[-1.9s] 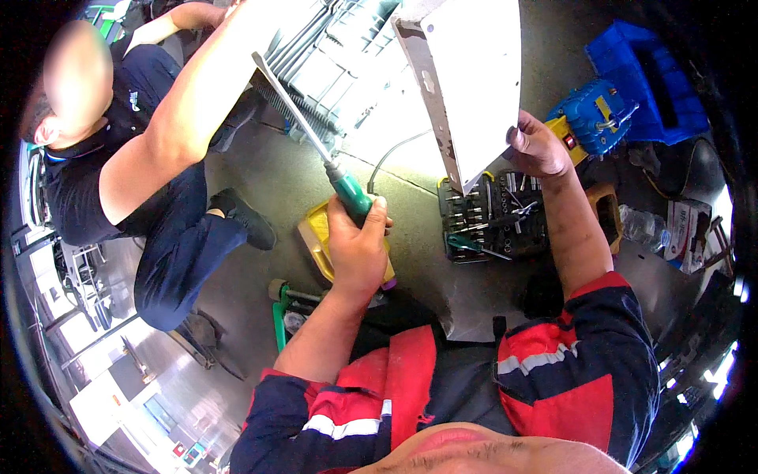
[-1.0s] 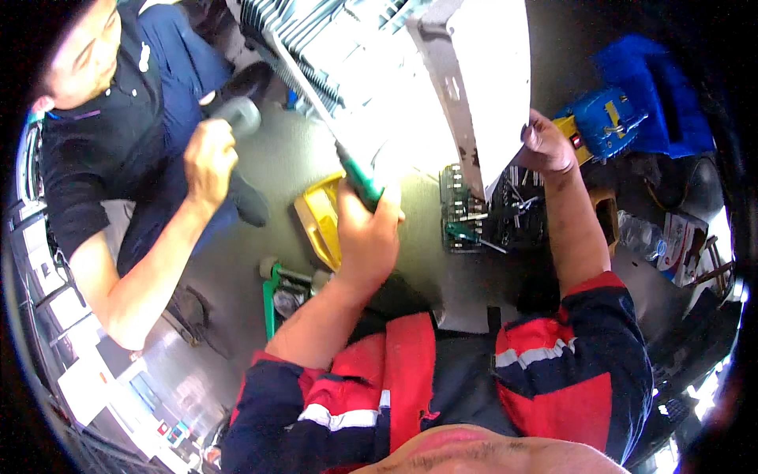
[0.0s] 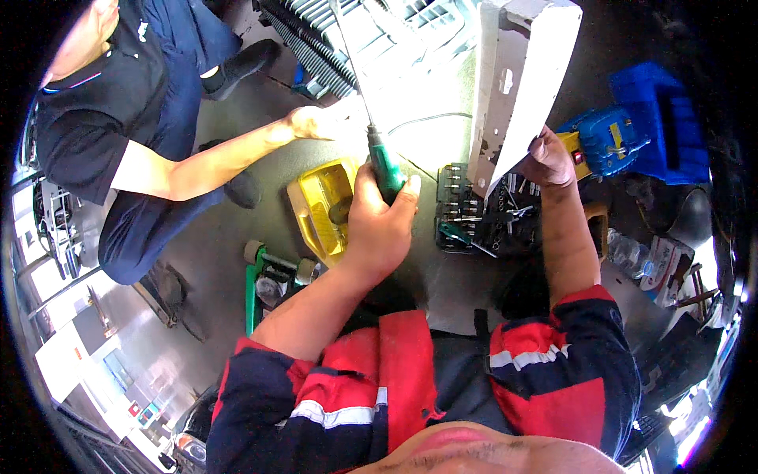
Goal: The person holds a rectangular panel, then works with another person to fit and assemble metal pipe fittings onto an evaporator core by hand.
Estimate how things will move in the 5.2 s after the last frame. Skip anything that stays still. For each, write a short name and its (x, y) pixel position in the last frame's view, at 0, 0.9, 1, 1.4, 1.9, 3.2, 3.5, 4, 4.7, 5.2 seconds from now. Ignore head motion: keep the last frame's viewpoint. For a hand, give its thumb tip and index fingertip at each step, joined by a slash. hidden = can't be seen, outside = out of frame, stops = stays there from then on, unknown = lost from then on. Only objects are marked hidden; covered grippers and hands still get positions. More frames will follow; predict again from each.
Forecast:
white rectangular work light panel: (519, 85) (499, 92) (496, 95) (489, 115) (439, 102) (200, 116) (177, 147) (165, 190) (183, 177) (199, 166)
long green-handled screwdriver: (368, 118) (430, 191) (430, 197) hidden hidden hidden hidden hidden hidden hidden
black plastic evaporator housing: (379, 41) (379, 41) (379, 41) (379, 41) (379, 41) (379, 41) (387, 3) (382, 16) stops
left hand: (412, 182)/(397, 170) (440, 208)/(425, 180) (443, 210)/(431, 180) (456, 252)/(446, 190) (426, 192)/(409, 163) (228, 210)/(234, 159) (187, 246)/(202, 187) (194, 216)/(213, 195) (286, 212)/(254, 192) (289, 228)/(266, 199)
right hand: (539, 142)/(506, 112) (523, 161)/(481, 128) (521, 164)/(475, 131) (493, 182)/(445, 153) (459, 192)/(442, 172) (471, 76)/(490, 54) outside outside outside outside

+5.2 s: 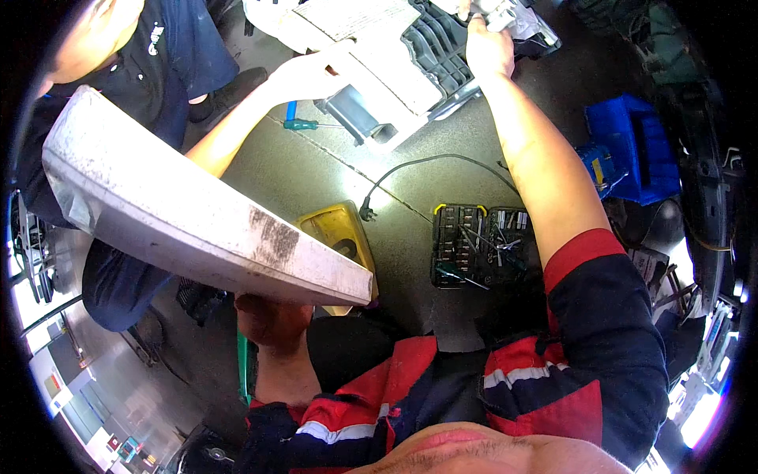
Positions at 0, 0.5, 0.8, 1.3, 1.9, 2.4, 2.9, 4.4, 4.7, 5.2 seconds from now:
white rectangular work light panel: (195, 213) (200, 206) (195, 207) (193, 207) (197, 198) (200, 207) (203, 214) (191, 215) (178, 224) (205, 232)
black plastic evaporator housing: (415, 64) (416, 64) (411, 64) (404, 61) (407, 65) (416, 66) (408, 46) (408, 62) (421, 49) (417, 48)
left hand: (298, 282)/(272, 251) (297, 265)/(260, 248) (297, 274)/(254, 257) (241, 304)/(250, 245) (226, 300)/(254, 241) unknown

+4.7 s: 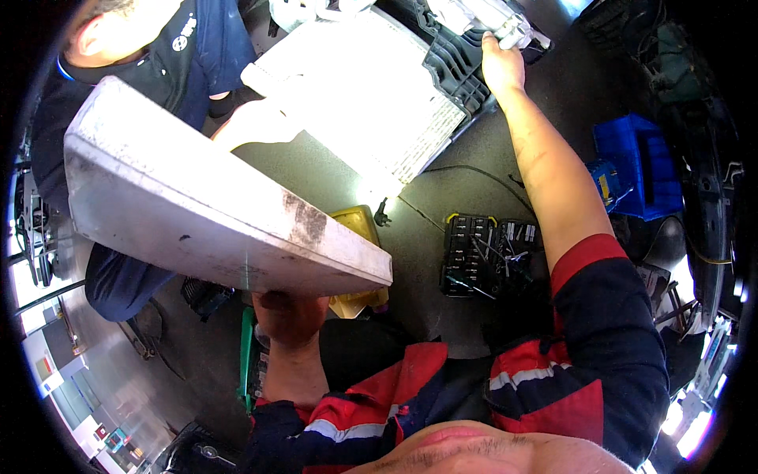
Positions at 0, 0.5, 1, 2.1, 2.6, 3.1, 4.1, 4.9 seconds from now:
white rectangular work light panel: (213, 204) (233, 219) (227, 232) (203, 300) (298, 219) (292, 235) (288, 243) (286, 253)
black plastic evaporator housing: (450, 65) (446, 64) (430, 80) (479, 77) (454, 91) stops
left hand: (240, 288)/(272, 238) (244, 272)/(260, 234) (242, 291)/(275, 242) (266, 361)/(269, 291) (376, 243)/(366, 218) (326, 236)/(318, 214) (324, 242)/(314, 213) (310, 233)/(311, 218)
right hand: (486, 34)/(493, 39) (488, 37)/(498, 43) (499, 33)/(502, 38) (540, 61)/(552, 66) (508, 273)/(513, 246) (510, 280)/(510, 254) (509, 282)/(509, 256) (506, 285)/(508, 260)

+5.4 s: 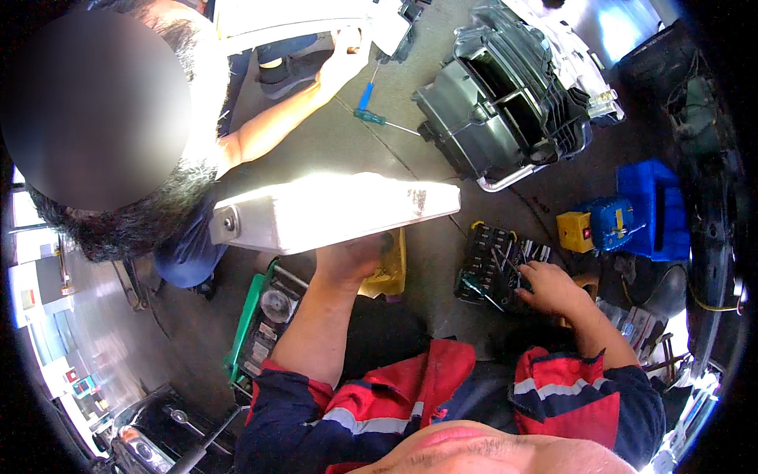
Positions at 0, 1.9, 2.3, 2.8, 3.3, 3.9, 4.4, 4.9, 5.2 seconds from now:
left hand: (373, 197)/(378, 190) (390, 200)/(385, 188) (397, 203)/(393, 192) stops

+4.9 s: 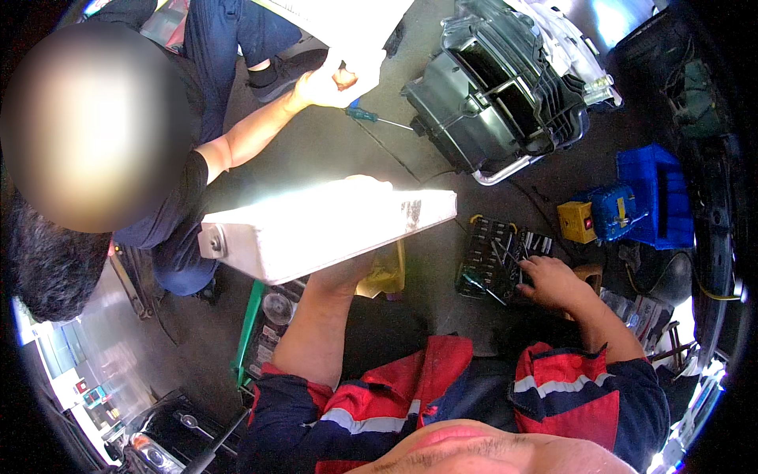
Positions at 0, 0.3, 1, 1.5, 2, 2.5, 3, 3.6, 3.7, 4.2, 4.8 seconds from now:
left hand: (377, 197)/(377, 195) (382, 199)/(378, 197) (392, 199)/(384, 192) stops

